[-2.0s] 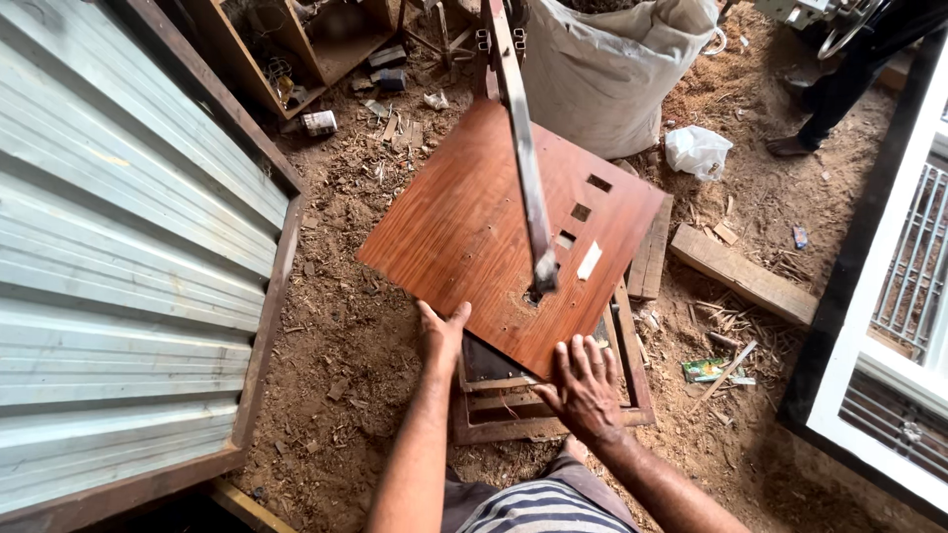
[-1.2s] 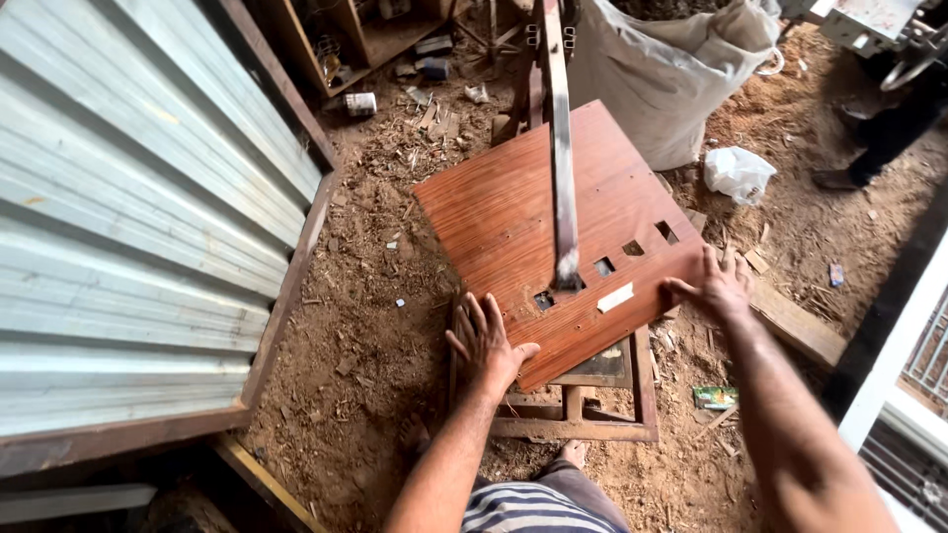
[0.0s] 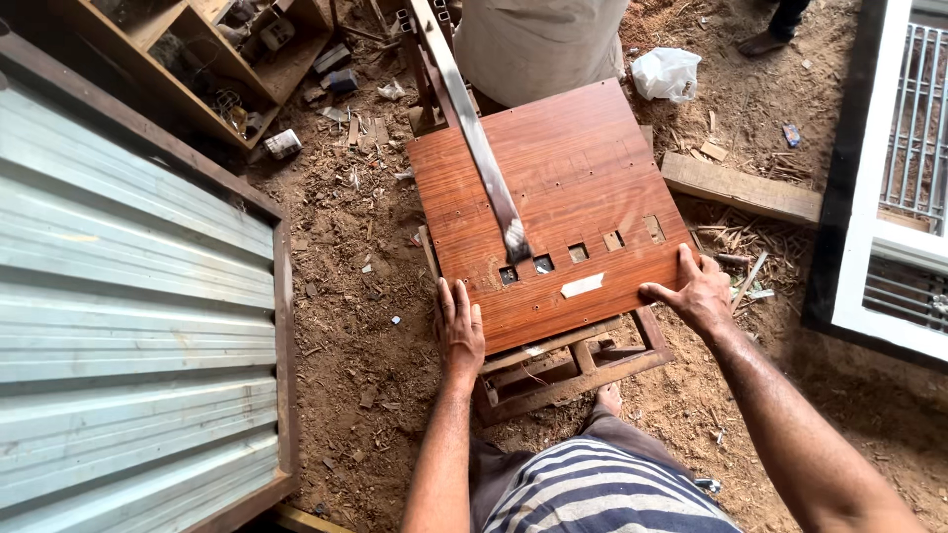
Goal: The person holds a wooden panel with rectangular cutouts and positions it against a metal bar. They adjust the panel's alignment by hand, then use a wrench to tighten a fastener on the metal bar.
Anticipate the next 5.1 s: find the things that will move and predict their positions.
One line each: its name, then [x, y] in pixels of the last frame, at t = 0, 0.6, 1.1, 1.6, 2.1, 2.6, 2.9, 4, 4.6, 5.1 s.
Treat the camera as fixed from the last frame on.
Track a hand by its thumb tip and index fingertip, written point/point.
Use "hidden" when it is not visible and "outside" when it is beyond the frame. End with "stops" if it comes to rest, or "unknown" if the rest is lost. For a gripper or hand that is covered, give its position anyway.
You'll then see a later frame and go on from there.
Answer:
reddish-brown wooden panel with cutouts: [544, 213] [543, 213] [543, 212] [547, 212] [539, 203] [551, 206] [569, 224] [599, 311] [579, 331] [580, 330]
left hand: [475, 304]/[454, 280] [471, 302]/[452, 277] [471, 298]/[452, 273] [472, 296]/[453, 271] [473, 295]/[452, 270] [473, 293]/[456, 267] [468, 300]/[457, 273] [481, 281]/[466, 252] [474, 272]/[453, 244] [473, 267]/[453, 241]
right hand: [640, 294]/[686, 248] [638, 290]/[684, 247] [638, 289]/[682, 245] [638, 291]/[682, 246] [637, 284]/[677, 239] [649, 290]/[683, 253] [673, 317]/[701, 313] [697, 289]/[715, 249] [681, 342]/[705, 304] [680, 343]/[705, 306]

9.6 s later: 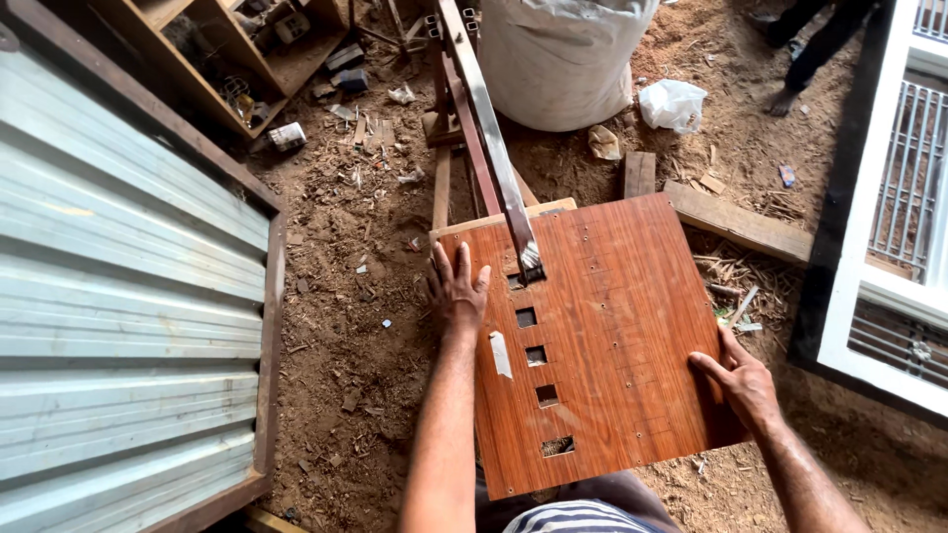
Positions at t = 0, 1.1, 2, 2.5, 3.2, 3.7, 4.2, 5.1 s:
reddish-brown wooden panel with cutouts: [591, 338] [592, 345] [590, 352] [580, 344] [582, 342] [574, 326] [566, 328] [580, 332]
left hand: [487, 267]/[459, 241] [476, 287]/[454, 262] [472, 354]/[451, 325] [483, 360]/[459, 328] [480, 357]/[460, 327] [473, 345]/[455, 313] [465, 336]/[438, 307] [487, 358]/[460, 325]
right hand: [694, 359]/[723, 322] [695, 365]/[721, 329] [706, 375]/[730, 342] [688, 357]/[712, 326] [676, 355]/[708, 328] [670, 345]/[704, 320] [668, 342]/[692, 314] [689, 330]/[709, 327]

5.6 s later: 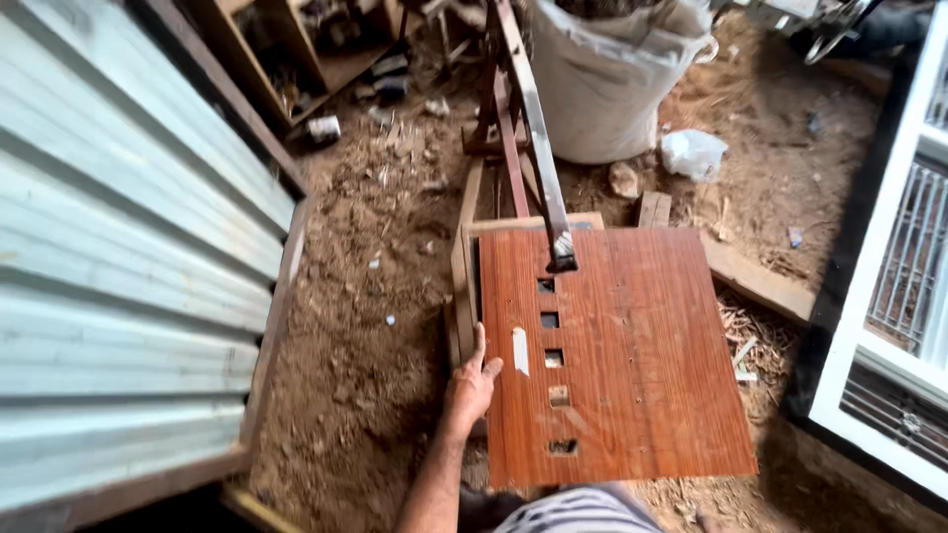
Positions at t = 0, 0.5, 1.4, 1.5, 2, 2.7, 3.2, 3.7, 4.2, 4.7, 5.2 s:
silver ring wrench: hidden [690, 503] [749, 483] [723, 446] [715, 370] [705, 348] [671, 347] [645, 335] [628, 336] [607, 318] [594, 309]
left hand: [496, 361]/[471, 327] [490, 356]/[467, 327] [501, 352]/[504, 335] [502, 355]/[513, 333] [523, 356]/[509, 329] [527, 359]/[507, 325] [526, 352]/[505, 327] [531, 330]/[513, 307] [530, 318]/[510, 294] [536, 282]/[526, 286] [533, 281]/[529, 283]
right hand: [713, 457]/[729, 438] [673, 505]/[659, 486] [813, 528]/[800, 526] [782, 496]/[755, 484] [755, 420]/[712, 393] [742, 401]/[700, 368] [702, 401]/[673, 372] [675, 383]/[655, 361] [659, 377]/[637, 362] [632, 360]/[617, 343] [620, 345]/[616, 343]

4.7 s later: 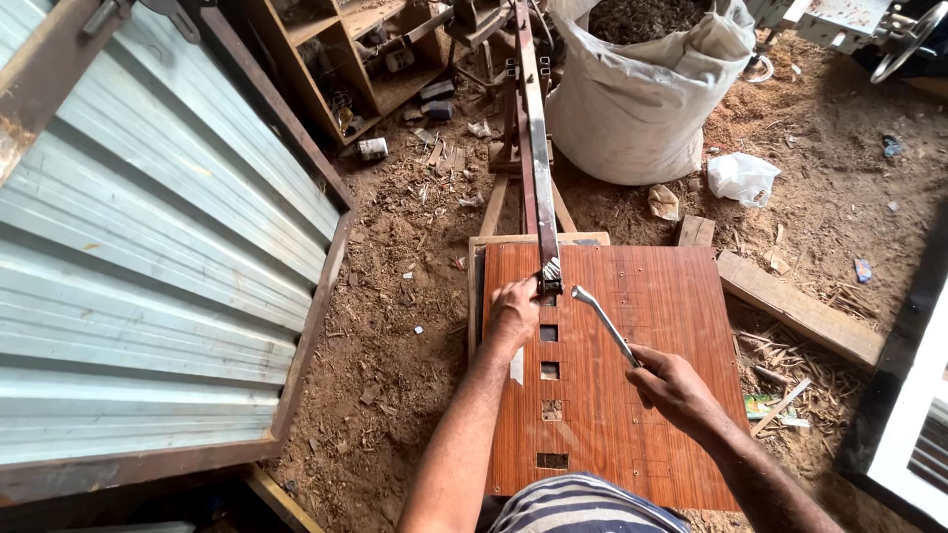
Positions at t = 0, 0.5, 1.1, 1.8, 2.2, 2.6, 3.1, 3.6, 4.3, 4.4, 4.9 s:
reddish-brown wooden panel with cutouts: [610, 367] [610, 367] [610, 367] [610, 367] [610, 367] [610, 367] [610, 367] [620, 360] [654, 397] [658, 402] [672, 454]
silver ring wrench: [610, 329] [597, 319] [599, 290] [581, 324] [693, 448] hidden hidden hidden hidden hidden hidden
left hand: [547, 291]/[538, 295] [544, 289]/[540, 291] [540, 289]/[542, 287] [545, 289]/[537, 277] [545, 299]/[538, 282] [540, 295]/[539, 294] [536, 288]/[533, 291] [542, 299]/[540, 296] [520, 319]/[524, 302] [537, 317]/[541, 300] [548, 311]/[554, 294]
right hand: [631, 371]/[620, 354] [620, 355]/[618, 354] [612, 297]/[622, 313] [593, 372]/[596, 371] [682, 471]/[685, 482] outside outside/[685, 531] [658, 480]/[626, 479] [771, 530]/[752, 532] outside outside

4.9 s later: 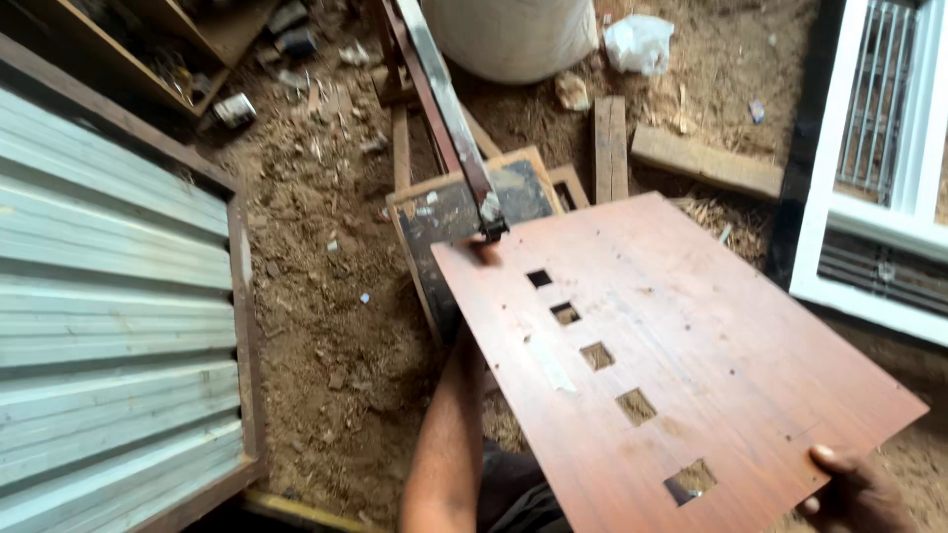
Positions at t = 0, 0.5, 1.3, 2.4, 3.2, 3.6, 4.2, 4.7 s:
reddish-brown wooden panel with cutouts: [659, 360] [645, 365] [643, 326] [626, 303] [617, 272] [624, 267] [632, 258] [623, 259]
left hand: [499, 257]/[500, 235] [502, 271]/[506, 248] [501, 273]/[502, 252] [509, 268]/[509, 249] [513, 263]/[514, 245] [518, 267]/[519, 250] [522, 271]/[524, 256] [518, 273]/[520, 259]
right hand: [821, 451]/[809, 419] [838, 495]/[802, 474] [793, 397]/[779, 387] [740, 369]/[729, 356] [714, 325]/[712, 325] [716, 323]/[713, 323] [704, 315]/[703, 319] [703, 319]/[695, 323]

